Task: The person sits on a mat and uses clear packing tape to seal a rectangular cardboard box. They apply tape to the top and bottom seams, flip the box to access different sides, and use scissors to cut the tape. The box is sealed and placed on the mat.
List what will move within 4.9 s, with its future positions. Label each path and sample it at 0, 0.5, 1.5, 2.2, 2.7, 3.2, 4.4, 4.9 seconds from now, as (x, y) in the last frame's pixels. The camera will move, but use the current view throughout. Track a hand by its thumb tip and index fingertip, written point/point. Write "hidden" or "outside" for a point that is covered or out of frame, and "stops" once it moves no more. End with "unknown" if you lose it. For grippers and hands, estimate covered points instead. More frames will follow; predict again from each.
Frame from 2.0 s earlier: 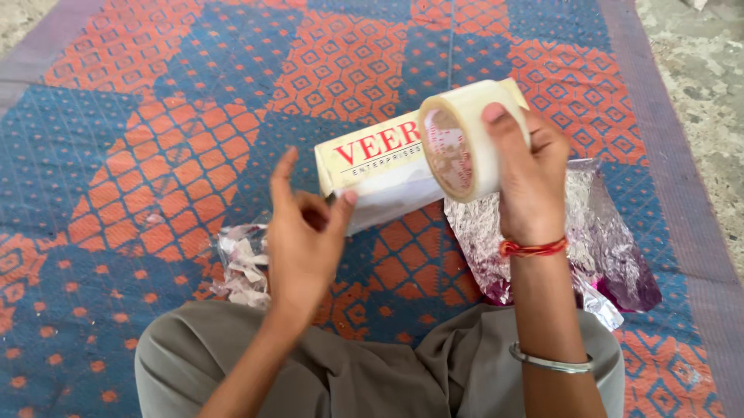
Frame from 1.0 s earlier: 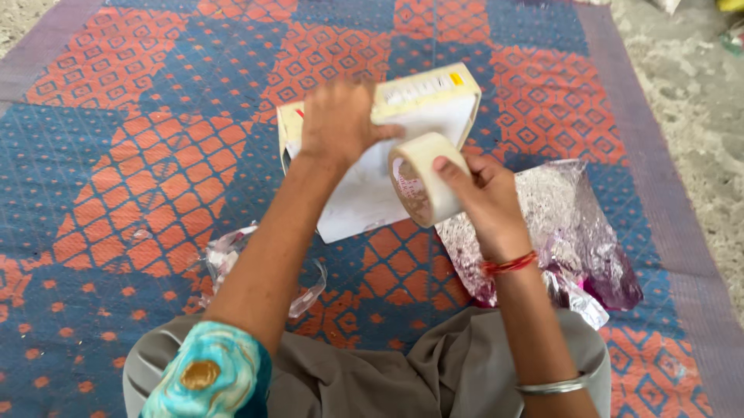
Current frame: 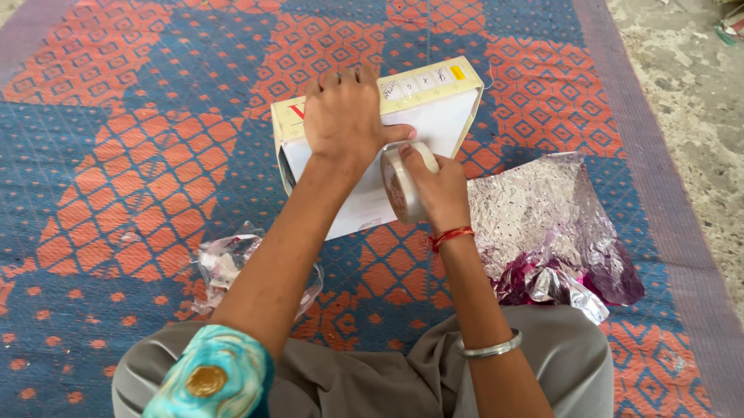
cream VEER cardboard box with white underside: (375, 149) (371, 140) (372, 137) (372, 138) (373, 141) (379, 142) (344, 119) (356, 124)
roll of clear packing tape: (410, 181) (409, 180) (406, 174) (407, 184) (408, 191) (412, 200) (395, 193) (427, 210)
left hand: (409, 137)/(359, 83) (408, 132)/(358, 67) (415, 115)/(362, 65) (417, 115)/(370, 68) (420, 114)/(369, 66) (430, 119)/(381, 74) (398, 111)/(342, 47) (402, 123)/(353, 53)
right hand: (405, 147)/(404, 168) (403, 153)/(404, 171) (398, 144)/(390, 147) (404, 153)/(397, 160) (405, 155)/(410, 163) (418, 160)/(409, 178) (403, 166)/(383, 171) (433, 187)/(414, 193)

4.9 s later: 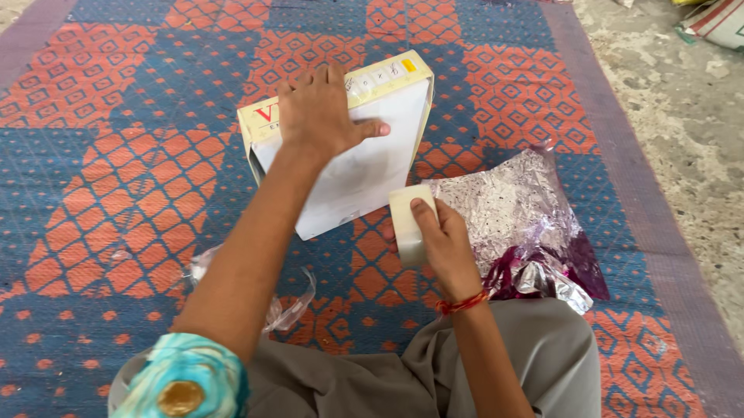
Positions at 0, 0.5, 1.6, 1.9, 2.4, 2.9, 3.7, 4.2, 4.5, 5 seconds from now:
cream VEER cardboard box with white underside: (339, 144) (351, 143) (370, 188) stops
roll of clear packing tape: (414, 224) (466, 239) (432, 254) (427, 255) (426, 251) (426, 238) (420, 246) (418, 245) (422, 239) (418, 251)
left hand: (384, 140)/(334, 75) (368, 146)/(353, 82) (417, 265)/(414, 254) (412, 266)/(404, 258) (407, 268)/(401, 258) (403, 260)/(400, 244) (401, 270)/(416, 244) (390, 268)/(411, 236) (394, 263)/(403, 239) (392, 264)/(386, 257)
right hand: (418, 202)/(400, 208) (482, 218)/(454, 217) (432, 289)/(427, 271) (425, 290)/(420, 273) (426, 282)/(420, 268) (423, 268)/(417, 256) (409, 288)/(407, 255) (408, 285)/(404, 251) (407, 279)/(407, 243) (404, 288)/(401, 261)

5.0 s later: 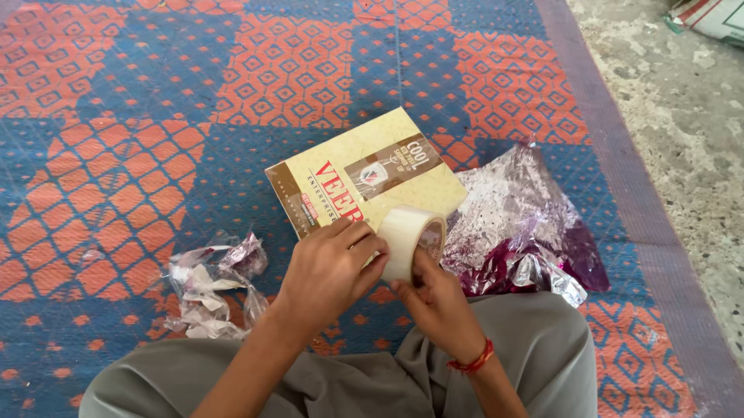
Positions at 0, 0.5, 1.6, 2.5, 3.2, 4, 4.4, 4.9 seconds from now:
cream VEER cardboard box with white underside: (366, 189) (366, 189) (366, 189) (366, 189) (366, 189) (397, 178) (433, 174) (445, 221)
roll of clear packing tape: (410, 246) (393, 259) (391, 268) (378, 297) (381, 208) (417, 289) (461, 305) (452, 295)
left hand: (384, 261)/(377, 253) (387, 286)/(379, 271) (390, 284)/(381, 272) (346, 238)/(346, 236) (307, 122)/(295, 131) (388, 164)/(381, 168) (428, 173)/(419, 175) (406, 150)/(405, 159)
right hand: (395, 283)/(392, 255) (392, 284)/(392, 258) (389, 305)/(391, 254) (382, 290)/(389, 288) (421, 200)/(399, 207) (461, 267)/(430, 269) (507, 304)/(471, 285) (461, 303)/(452, 286)

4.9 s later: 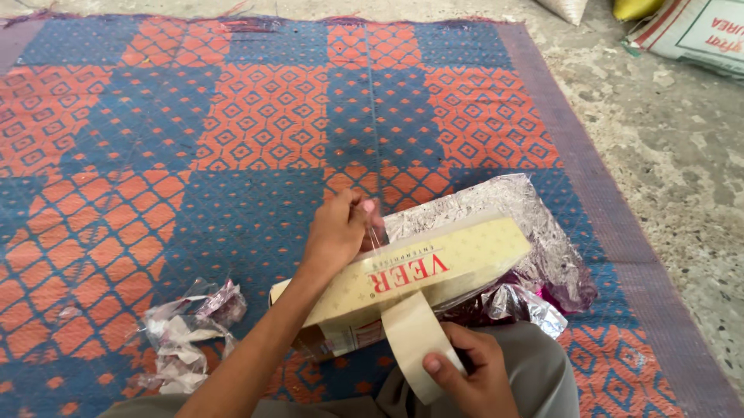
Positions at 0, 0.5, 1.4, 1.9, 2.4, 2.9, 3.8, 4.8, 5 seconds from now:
cream VEER cardboard box with white underside: (395, 284) (386, 294) (387, 292) (382, 284) (366, 269) (354, 262) (359, 254) (352, 254) (350, 254)
roll of clear packing tape: (421, 346) (418, 352) (410, 352) (404, 330) (378, 291) (378, 276) (357, 264) (381, 297) (391, 334)
left hand: (368, 200)/(369, 208) (375, 202)/(368, 210) (358, 224)/(358, 190) (437, 283)/(398, 249) (369, 192)/(364, 181) (356, 210)/(324, 215) (341, 277)/(326, 249) (343, 270)/(330, 241) (341, 269)/(332, 239)
right hand: (429, 356)/(421, 336) (427, 360)/(417, 343) (421, 347)/(409, 331) (407, 322)/(396, 310) (395, 296)/(378, 276) (370, 287)/(370, 290) (352, 281)/(359, 269) (374, 296)/(392, 305) (381, 325)/(399, 327)

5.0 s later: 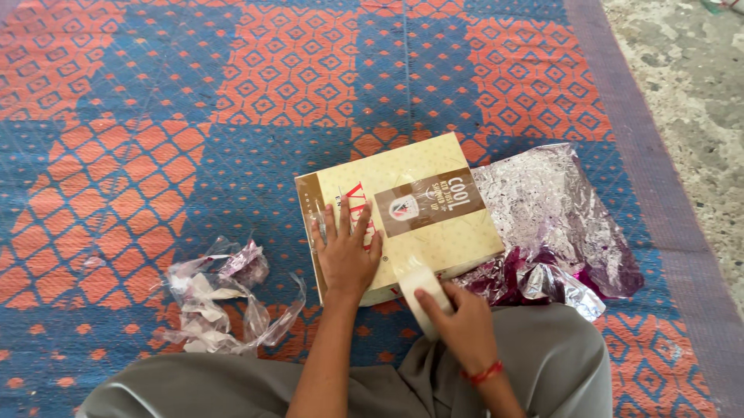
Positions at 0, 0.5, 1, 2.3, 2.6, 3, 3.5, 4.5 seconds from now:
cream VEER cardboard box with white underside: (399, 218) (403, 219) (407, 222) (376, 165) stops
roll of clear packing tape: (427, 302) (434, 313) (436, 308) (394, 231) (390, 233) (386, 233) (382, 219) (377, 217)
left hand: (377, 232)/(369, 201) (390, 313)/(407, 261) (398, 259)/(413, 225) (372, 181)/(365, 128) (371, 179)/(363, 125) (364, 178)/(366, 118) (357, 181)/(362, 111) (392, 178)/(359, 119)
right hand: (418, 292)/(434, 295) (422, 294)/(427, 299) (429, 287)/(427, 291) (392, 202)/(389, 210) (390, 205)/(387, 212) (386, 203)/(385, 212) (382, 185)/(379, 201) (378, 182)/(374, 201)

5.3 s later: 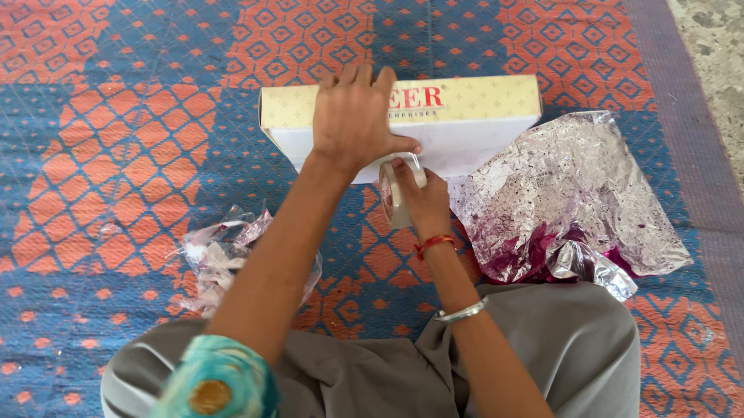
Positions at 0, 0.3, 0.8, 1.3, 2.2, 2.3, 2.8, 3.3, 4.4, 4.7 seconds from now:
cream VEER cardboard box with white underside: (399, 128) (370, 138) (382, 201) (364, 206) (364, 206) (364, 206) (364, 206) (364, 206) (379, 209) (382, 212)
roll of clear packing tape: (402, 190) (429, 189) (383, 209) (366, 188) stops
left hand: (416, 152)/(383, 87) (399, 139)/(336, 113) (337, 200)/(311, 212) (341, 207)/(342, 201) (344, 205)/(341, 202) (345, 204)/(342, 204) (349, 203)/(344, 210) (356, 202)/(352, 207) (353, 203)/(328, 208) (362, 208)/(329, 203)
right hand: (395, 163)/(396, 183) (430, 142)/(435, 162) (346, 197)/(369, 192) (356, 192)/(348, 183) (344, 200)/(357, 198) (343, 201)/(356, 199) (348, 195)/(358, 205) (349, 201)/(360, 206) (355, 139)/(375, 106) (383, 139)/(385, 149)

